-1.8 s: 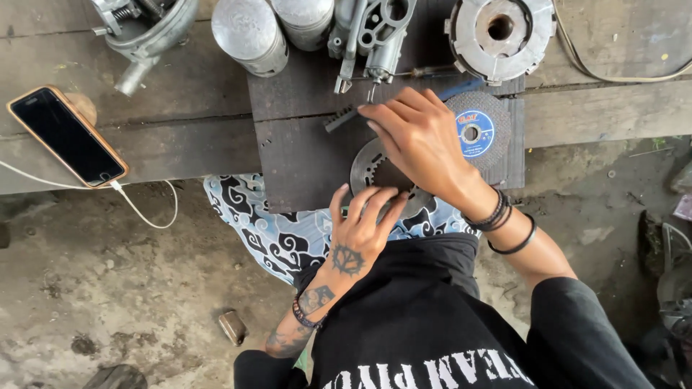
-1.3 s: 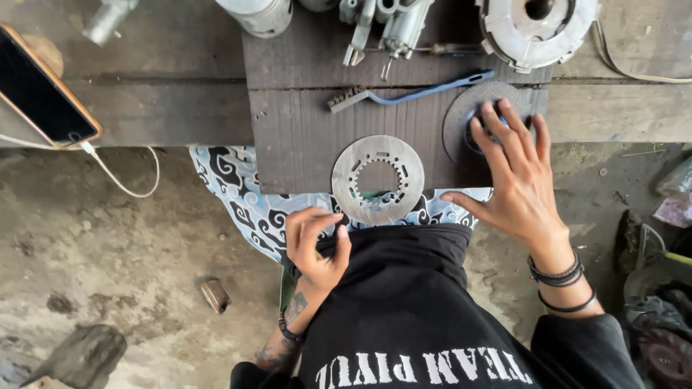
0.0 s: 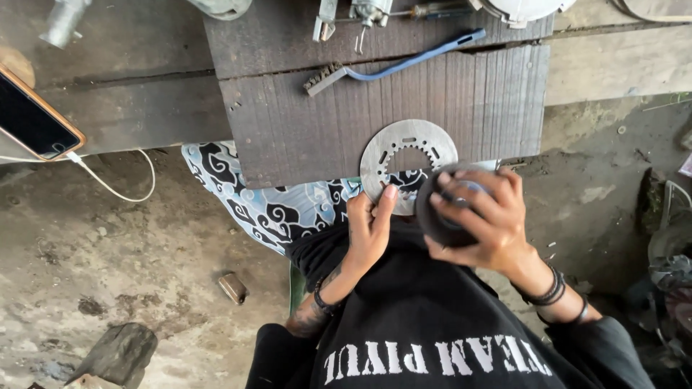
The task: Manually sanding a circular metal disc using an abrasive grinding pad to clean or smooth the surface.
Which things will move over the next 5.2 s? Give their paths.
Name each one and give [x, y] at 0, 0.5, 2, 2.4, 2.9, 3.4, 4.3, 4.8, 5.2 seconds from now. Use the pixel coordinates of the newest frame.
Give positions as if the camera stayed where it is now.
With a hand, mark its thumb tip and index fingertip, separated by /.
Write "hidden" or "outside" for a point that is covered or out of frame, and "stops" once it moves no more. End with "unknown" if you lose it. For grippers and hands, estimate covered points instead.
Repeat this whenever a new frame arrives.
toothed silver metal disc: [409, 168] [417, 171] [433, 154] [433, 154] [437, 160] [447, 155] [446, 154] [446, 154] [440, 153]
abrasive grinding disc with blue label: [455, 204] [450, 218] [480, 202] [480, 198] [478, 209] [496, 203] [506, 184] [486, 205] [505, 177]
left hand: [391, 185]/[380, 220] [405, 193]/[385, 221] [418, 184]/[393, 218] [423, 186]/[400, 226] [433, 194]/[416, 229] [443, 186]/[422, 217] [439, 187]/[442, 201] [438, 184]/[443, 198] [438, 180]/[434, 204]
right hand: [418, 241]/[426, 211] [423, 242]/[430, 211] [439, 233]/[451, 202] [432, 240]/[441, 209] [435, 239]/[447, 208] [457, 225]/[469, 196] [458, 228]/[463, 202] [454, 230]/[458, 203] [459, 223]/[464, 194]

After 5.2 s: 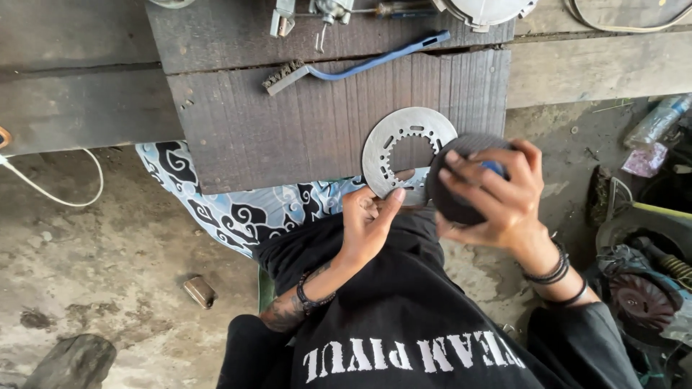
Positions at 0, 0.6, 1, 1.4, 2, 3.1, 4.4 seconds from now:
toothed silver metal disc: [410, 156] [414, 166] [364, 173] [346, 155] [360, 133] [360, 133] [332, 173]
abrasive grinding disc with blue label: [472, 179] [542, 167] [503, 159] [451, 141] [435, 149] [429, 163] [385, 194]
left hand: [408, 183]/[404, 207] [400, 196]/[407, 196] [342, 188]/[357, 196] [327, 160]/[307, 117] [287, 114]/[294, 88] [180, 174]/[148, 156] [306, 176]/[330, 161]
right hand: [428, 225]/[433, 196] [492, 190]/[517, 144] [480, 205]/[506, 123] [408, 179]/[444, 113] [405, 177]/[427, 129] [401, 187]/[418, 142] [365, 239]/[355, 200]

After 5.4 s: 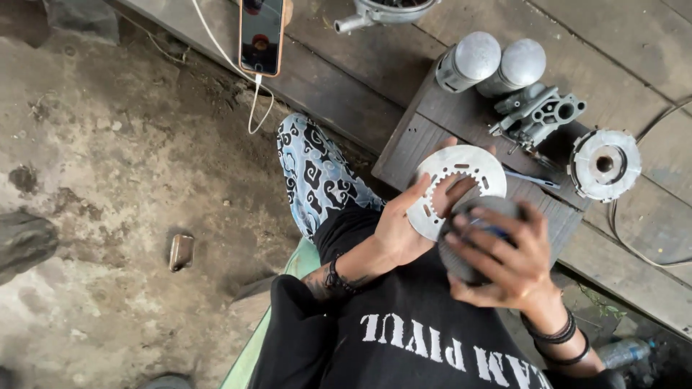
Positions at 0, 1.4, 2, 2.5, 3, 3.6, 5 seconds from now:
toothed silver metal disc: [456, 193] [458, 189] [438, 187] [400, 183] [398, 188] [524, 213] [544, 204]
abrasive grinding disc with blue label: [483, 239] [519, 207] [475, 227] [442, 232] [458, 225] [506, 268] [545, 243]
left hand: [428, 172]/[458, 138] [422, 164]/[460, 136] [406, 157]/[447, 135] [367, 160]/[406, 141] [364, 162]/[401, 144] [491, 180]/[535, 164] [506, 185]/[555, 152]
right hand: [455, 268]/[461, 233] [462, 267]/[473, 219] [436, 248]/[445, 218] [397, 253]/[407, 221] [403, 253]/[414, 221] [486, 288]/[499, 253] [507, 272]/[522, 240]

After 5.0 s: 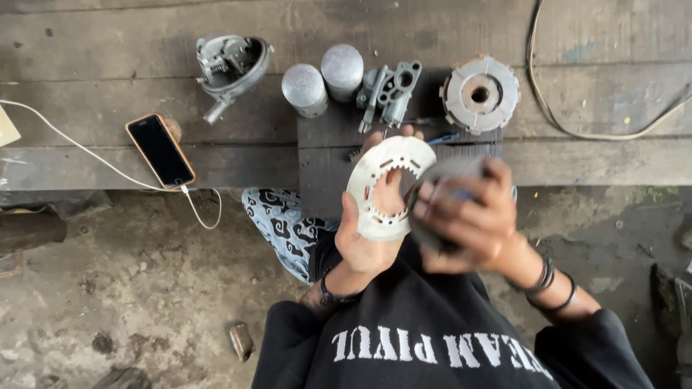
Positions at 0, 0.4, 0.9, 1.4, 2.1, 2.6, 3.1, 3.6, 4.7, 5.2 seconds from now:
toothed silver metal disc: [391, 188] [366, 192] [376, 208] [405, 217] [432, 240] [403, 220] [274, 198] [309, 198] [345, 173] [382, 174]
abrasive grinding disc with blue label: [454, 202] [503, 172] [444, 192] [462, 174] [491, 199] [516, 193] [464, 171] [464, 160] stops
blue-handled wire brush: [435, 140] [435, 140] [435, 140] [435, 140] [435, 140] [435, 140] [435, 140] [399, 152] [450, 168] [425, 185]
left hand: [344, 193]/[378, 139] [308, 193]/[345, 133] [337, 200]/[383, 145] [382, 208]/[416, 168] [409, 225]/[437, 221] [348, 215]/[385, 193] [223, 206]/[242, 176] [261, 206]/[273, 165] [331, 169]/[322, 161] [372, 182]/[350, 154]
right hand: [420, 251]/[415, 218] [472, 214]/[481, 161] [415, 232]/[414, 210] [414, 189]/[474, 125] [446, 202]/[515, 158] [483, 195]/[539, 159] [451, 169]/[479, 139] [390, 163]/[390, 155] [424, 177]/[421, 163] [414, 183]/[406, 164]

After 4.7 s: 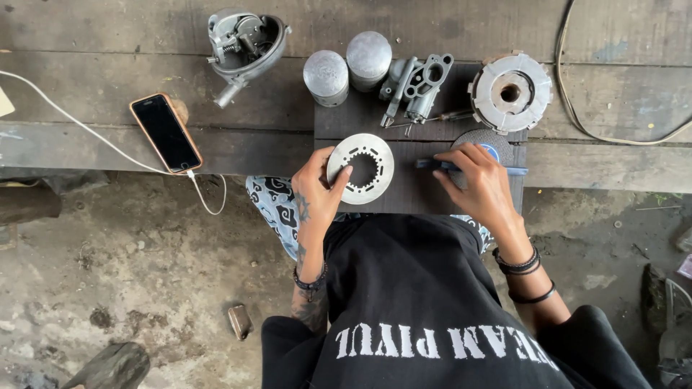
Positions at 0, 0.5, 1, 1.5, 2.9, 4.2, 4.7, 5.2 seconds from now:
toothed silver metal disc: [360, 169] [398, 171] [398, 172] [399, 170] [399, 168] [396, 170] [391, 166] [398, 167]
blue-handled wire brush: [467, 168] [439, 183] [410, 181] [408, 194] [439, 169] [399, 172] [401, 175] [397, 200]
left hand: [346, 164]/[337, 155] [387, 178]/[366, 149] [409, 199]/[376, 153] [411, 197]/[377, 151] [414, 191]/[378, 149] [401, 199]/[362, 141] [397, 192]/[358, 141] [388, 197]/[357, 144]
right hand: [440, 175]/[439, 161] [430, 182]/[423, 162] [420, 180]/[412, 161] [424, 196]/[416, 177] [423, 166]/[417, 152] [386, 169]/[383, 159] [392, 167]/[380, 148] [388, 190]/[383, 179]

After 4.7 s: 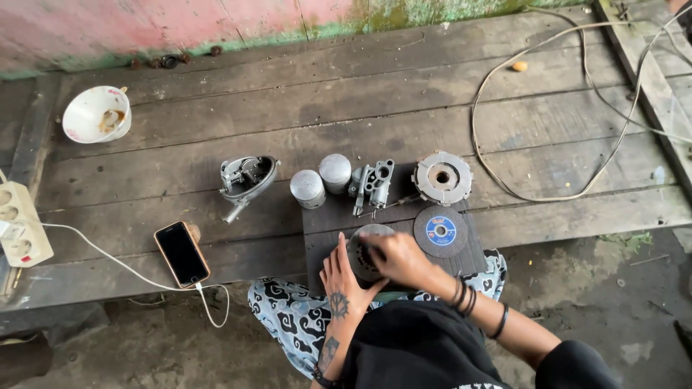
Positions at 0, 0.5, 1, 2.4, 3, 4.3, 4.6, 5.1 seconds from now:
toothed silver metal disc: [372, 252] [377, 250] [376, 253] [379, 253] [378, 253] [378, 254] [377, 256] [397, 271]
blue-handled wire brush: [376, 252] [379, 273] [394, 285] [416, 272] [415, 269] [422, 245] [424, 250] [426, 250]
left hand: [383, 274]/[340, 235] [376, 280]/[340, 236] [380, 282]/[342, 238] [389, 284]/[362, 244] [408, 277]/[375, 233] [401, 276]/[398, 258] [409, 289]/[408, 268] [412, 297]/[423, 289]
right hand: [373, 252]/[360, 238] [373, 272]/[367, 264] [386, 284]/[377, 275] [406, 269]/[396, 256] [406, 269]/[399, 254] [421, 250]/[415, 229] [434, 251]/[434, 225] [448, 273]/[445, 257]

